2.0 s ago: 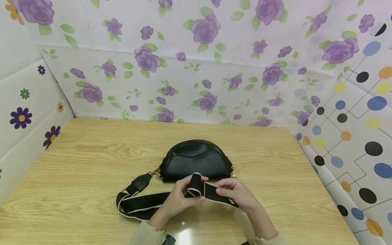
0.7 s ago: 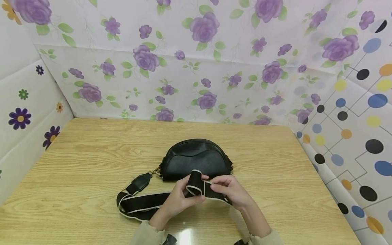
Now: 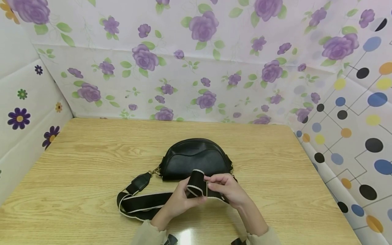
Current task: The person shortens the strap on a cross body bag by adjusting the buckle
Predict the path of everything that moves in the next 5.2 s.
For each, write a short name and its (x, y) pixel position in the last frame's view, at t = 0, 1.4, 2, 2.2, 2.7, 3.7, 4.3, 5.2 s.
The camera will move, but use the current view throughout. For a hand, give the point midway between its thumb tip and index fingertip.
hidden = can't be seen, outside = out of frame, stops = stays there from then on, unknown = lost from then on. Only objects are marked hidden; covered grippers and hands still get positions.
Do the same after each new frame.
right hand: (205, 183) (213, 186) (211, 184) (209, 184) (208, 183) (206, 182) (207, 184) (209, 184)

